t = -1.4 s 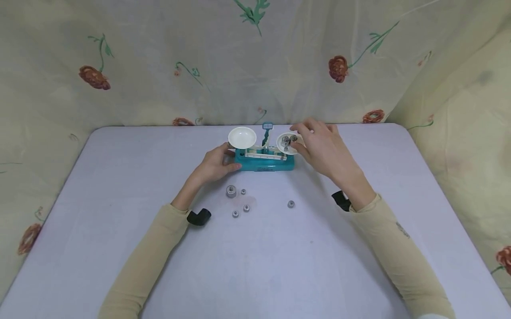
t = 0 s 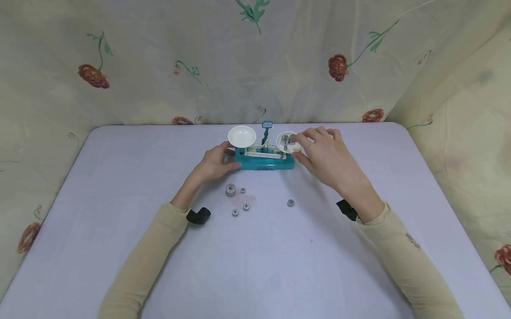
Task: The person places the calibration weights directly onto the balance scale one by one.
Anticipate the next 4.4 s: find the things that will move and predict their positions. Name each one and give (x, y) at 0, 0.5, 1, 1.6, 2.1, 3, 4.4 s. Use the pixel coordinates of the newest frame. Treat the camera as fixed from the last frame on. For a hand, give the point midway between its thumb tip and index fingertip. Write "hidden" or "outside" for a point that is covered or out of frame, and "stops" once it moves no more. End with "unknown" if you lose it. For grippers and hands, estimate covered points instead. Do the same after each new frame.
medium silver calibration weight: (291, 203) (291, 203) (291, 203) (291, 203) (291, 203) (291, 203) (287, 190)
right hand: (296, 150) (293, 164) (288, 184) (287, 192) stops

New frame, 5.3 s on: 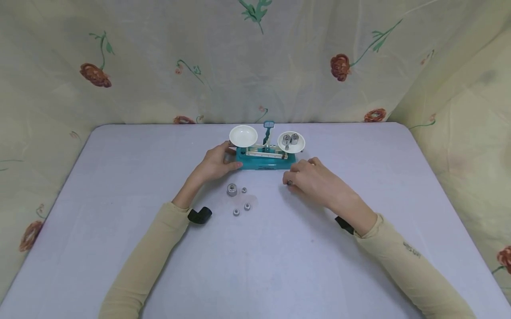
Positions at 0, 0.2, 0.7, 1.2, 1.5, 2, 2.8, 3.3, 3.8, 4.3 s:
medium silver calibration weight: (289, 183) (289, 181) (288, 177) (289, 170) (290, 165) (292, 159) (296, 149) (295, 145) stops
right hand: (292, 186) (292, 183) (291, 180) (291, 174) (292, 169) (293, 165) (297, 154) (296, 150) stops

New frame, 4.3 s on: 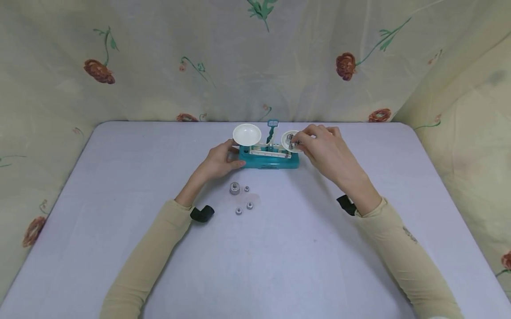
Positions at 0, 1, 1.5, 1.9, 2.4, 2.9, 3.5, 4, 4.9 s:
left hand: (249, 153) (249, 153) (249, 153) (249, 152) (250, 153) (249, 154) (248, 154) (249, 157) (253, 171)
right hand: (300, 149) (300, 148) (300, 143) (302, 138) (300, 146) (298, 154) (299, 154) (299, 158) (300, 159)

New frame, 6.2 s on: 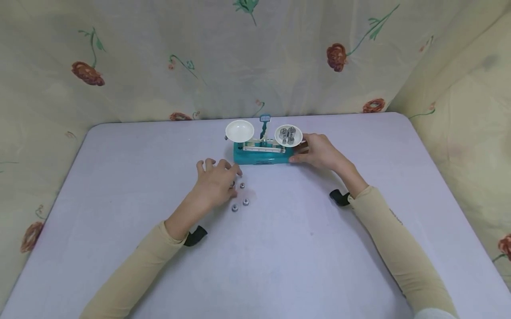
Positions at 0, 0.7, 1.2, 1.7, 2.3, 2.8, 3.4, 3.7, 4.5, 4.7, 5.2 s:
large silver calibration weight: (232, 184) (232, 186) (231, 185) (232, 181) (229, 172) (229, 158) (232, 142) (232, 133) (238, 124) stops
left hand: (247, 183) (243, 187) (241, 185) (242, 181) (240, 167) (241, 157) (243, 144) (243, 136) (248, 127) stops

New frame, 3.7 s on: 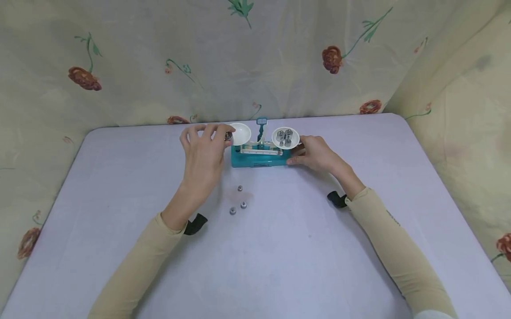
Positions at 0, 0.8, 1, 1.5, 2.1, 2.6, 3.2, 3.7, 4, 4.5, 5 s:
large silver calibration weight: (228, 136) (234, 127) stops
left hand: (240, 139) (245, 129) (247, 130) (246, 130) (245, 131) (245, 132) (246, 136) (250, 145) (253, 151) (256, 161) (257, 167)

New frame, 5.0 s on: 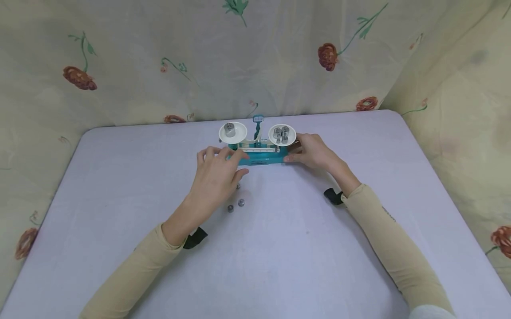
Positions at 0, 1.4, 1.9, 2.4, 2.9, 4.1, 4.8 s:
small silver calibration weight: (238, 186) (238, 186) (238, 186) (238, 186) (239, 180) (237, 166) (237, 153)
left hand: (254, 165) (252, 176) (250, 180) (249, 181) (248, 181) (249, 169) (249, 156)

